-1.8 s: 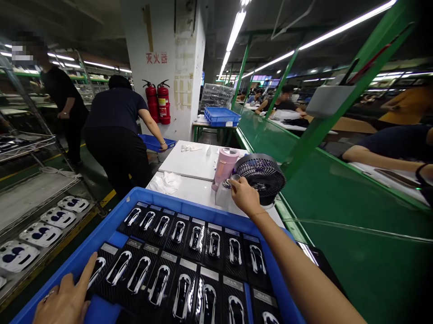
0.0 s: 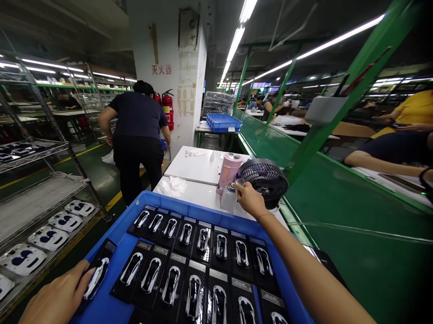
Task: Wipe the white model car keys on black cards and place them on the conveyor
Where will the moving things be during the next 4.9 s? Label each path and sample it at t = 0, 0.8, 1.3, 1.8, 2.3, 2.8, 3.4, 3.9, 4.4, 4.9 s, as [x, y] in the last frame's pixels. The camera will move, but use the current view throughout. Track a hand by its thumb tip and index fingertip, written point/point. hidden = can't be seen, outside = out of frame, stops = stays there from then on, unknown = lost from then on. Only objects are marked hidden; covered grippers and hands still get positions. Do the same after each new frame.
white wiping cloth: hidden hidden [227, 243] [212, 289] [225, 290] [225, 285] [234, 289] [250, 299] [226, 315] [225, 317]
white model car on black card: [97, 276] [169, 268] [185, 265] [198, 289] [197, 290] [207, 308] outside [196, 290] [203, 285] [203, 288]
left hand: [93, 268]/[91, 271] [156, 255]/[159, 248] [176, 252]/[180, 241] [182, 275]/[178, 253] [183, 275]/[179, 253] [197, 284]/[197, 265] [197, 298]/[208, 302] [188, 271]/[192, 258] [193, 270]/[190, 250] [193, 275]/[194, 257]
right hand: [235, 193]/[237, 187] [234, 192]/[236, 187] [237, 239]/[223, 228] [225, 307]/[202, 281] [237, 304]/[218, 276] [246, 296]/[223, 274] [249, 298]/[217, 290] [264, 292]/[241, 278] [239, 316]/[210, 294] outside/[217, 300]

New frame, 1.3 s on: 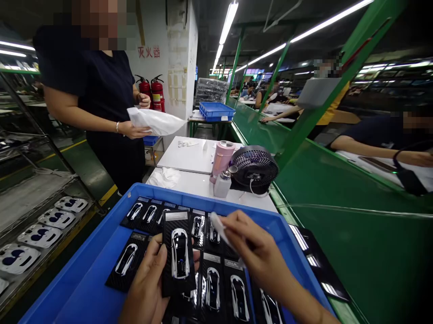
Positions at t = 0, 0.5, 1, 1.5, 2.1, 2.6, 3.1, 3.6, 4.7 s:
white wiping cloth: [220, 229] [204, 273] [216, 273] [214, 269] [223, 270] [240, 279] [216, 295] [215, 298] [231, 302]
white model car on black card: [179, 253] [192, 274] [192, 275] [201, 291] outside [190, 275] [197, 270] stops
left hand: [169, 241]/[174, 230] [176, 262]/[173, 242] [177, 262]/[173, 242] [191, 270]/[191, 252] [191, 283]/[202, 285] [182, 258]/[186, 246] [186, 257]/[184, 238] [187, 261]/[188, 244] [187, 261]/[193, 251]
right hand: [229, 224]/[216, 214] [218, 289]/[195, 267] [230, 285]/[210, 262] [238, 277]/[215, 259] [242, 279]/[210, 274] [256, 272]/[234, 261] [232, 296]/[203, 278] [232, 309]/[210, 284] [244, 290]/[226, 275]

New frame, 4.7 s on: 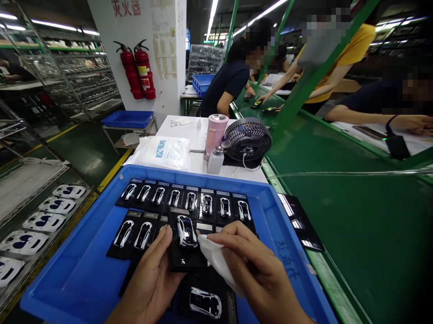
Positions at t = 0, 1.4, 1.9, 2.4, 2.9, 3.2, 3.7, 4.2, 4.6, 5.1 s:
white wiping cloth: [218, 258] [219, 287] [214, 289] [222, 279] [237, 239] [263, 247] stops
white model car on black card: [186, 235] [183, 236] [182, 237] [171, 234] [130, 211] [122, 207] [125, 210] [128, 211] [146, 212] [160, 213]
left hand: [177, 228]/[184, 220] [175, 232]/[187, 225] [176, 234]/[188, 227] [163, 231]/[175, 224] [115, 207]/[130, 200] [110, 205]/[126, 200] [123, 208]/[127, 203] [124, 206]/[126, 201] [138, 208]/[150, 205] [151, 208]/[165, 205]
right hand: [228, 247]/[211, 235] [205, 250]/[210, 274] [197, 255]/[206, 275] [210, 243]/[210, 257] [233, 222]/[226, 211] [237, 157]/[236, 158] [183, 152]/[185, 146] [180, 158]/[182, 152] [182, 150]/[184, 144] [179, 153]/[180, 146]

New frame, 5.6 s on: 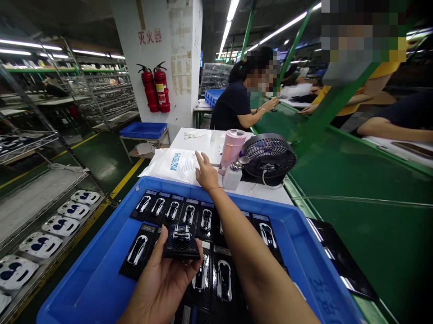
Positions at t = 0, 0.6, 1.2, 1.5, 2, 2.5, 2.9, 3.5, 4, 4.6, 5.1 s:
white model car on black card: [181, 237] [182, 239] [192, 256] [201, 270] [207, 281] [193, 261] [187, 248] [185, 245] [182, 252] [229, 295] [229, 291]
white needle-tip squeeze bottle: hidden hidden hidden hidden hidden hidden hidden hidden [250, 233] outside outside
left hand: [173, 229]/[182, 224] [173, 230]/[189, 231] [183, 248]/[202, 245] [189, 262]/[202, 252] [196, 268]/[202, 255] [183, 250]/[189, 244] [179, 238]/[183, 237] [179, 236]/[192, 243] [171, 241]/[184, 234] [217, 281]/[226, 272] [218, 275]/[228, 270]
right hand: [194, 167]/[196, 159] [191, 170]/[192, 163] [222, 229]/[212, 235] [214, 255]/[207, 260] [214, 200]/[211, 201] [206, 164]/[208, 160] [212, 174]/[215, 171] [206, 161]/[209, 160] [248, 238]/[238, 210] outside [344, 317]/[322, 306]

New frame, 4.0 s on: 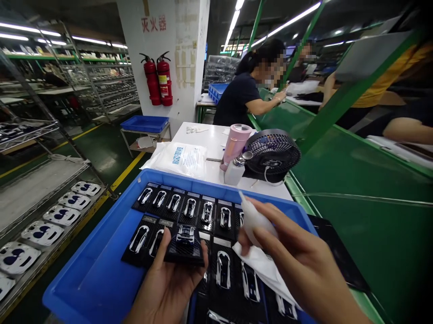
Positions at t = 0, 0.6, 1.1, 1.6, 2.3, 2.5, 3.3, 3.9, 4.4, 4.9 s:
white model car on black card: [185, 241] [232, 282] [231, 279] [231, 279] [232, 280] [232, 279] [228, 277] [226, 274] stops
white needle-tip squeeze bottle: [257, 223] outside [346, 315] [346, 317] [349, 319] [349, 320] [352, 320] [339, 318] [338, 316] [332, 311]
left hand: [175, 230]/[186, 225] [220, 268]/[228, 261] [221, 264]/[230, 259] [221, 263]/[231, 260] [223, 263]/[236, 263] [222, 264]/[235, 263] [220, 263]/[229, 261] [219, 260]/[232, 262] [218, 260]/[227, 258] [218, 261]/[226, 254]
right hand: [254, 227]/[244, 201] outside/[351, 319] [348, 304]/[326, 293] [342, 305]/[321, 298] [347, 311]/[325, 302] [349, 312]/[326, 304] [352, 311]/[327, 303] [331, 308]/[318, 300] [326, 308]/[315, 300] [326, 303]/[313, 298]

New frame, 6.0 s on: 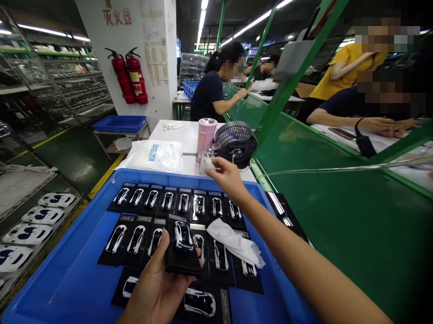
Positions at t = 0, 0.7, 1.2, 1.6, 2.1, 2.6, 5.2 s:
white model car on black card: [183, 240] [175, 233] [175, 228] [179, 229] [184, 232] [186, 230] [396, 277]
left hand: [174, 232]/[184, 232] [165, 224]/[176, 222] [167, 225]/[176, 220] [179, 231]/[184, 228] [183, 229]/[193, 230] [185, 231]/[198, 236] [117, 248]/[116, 217]
right hand: [204, 167]/[205, 162] [184, 164]/[187, 161] [196, 220]/[200, 236] [198, 240]/[201, 256] [206, 229]/[206, 249] [204, 233]/[208, 250] unknown

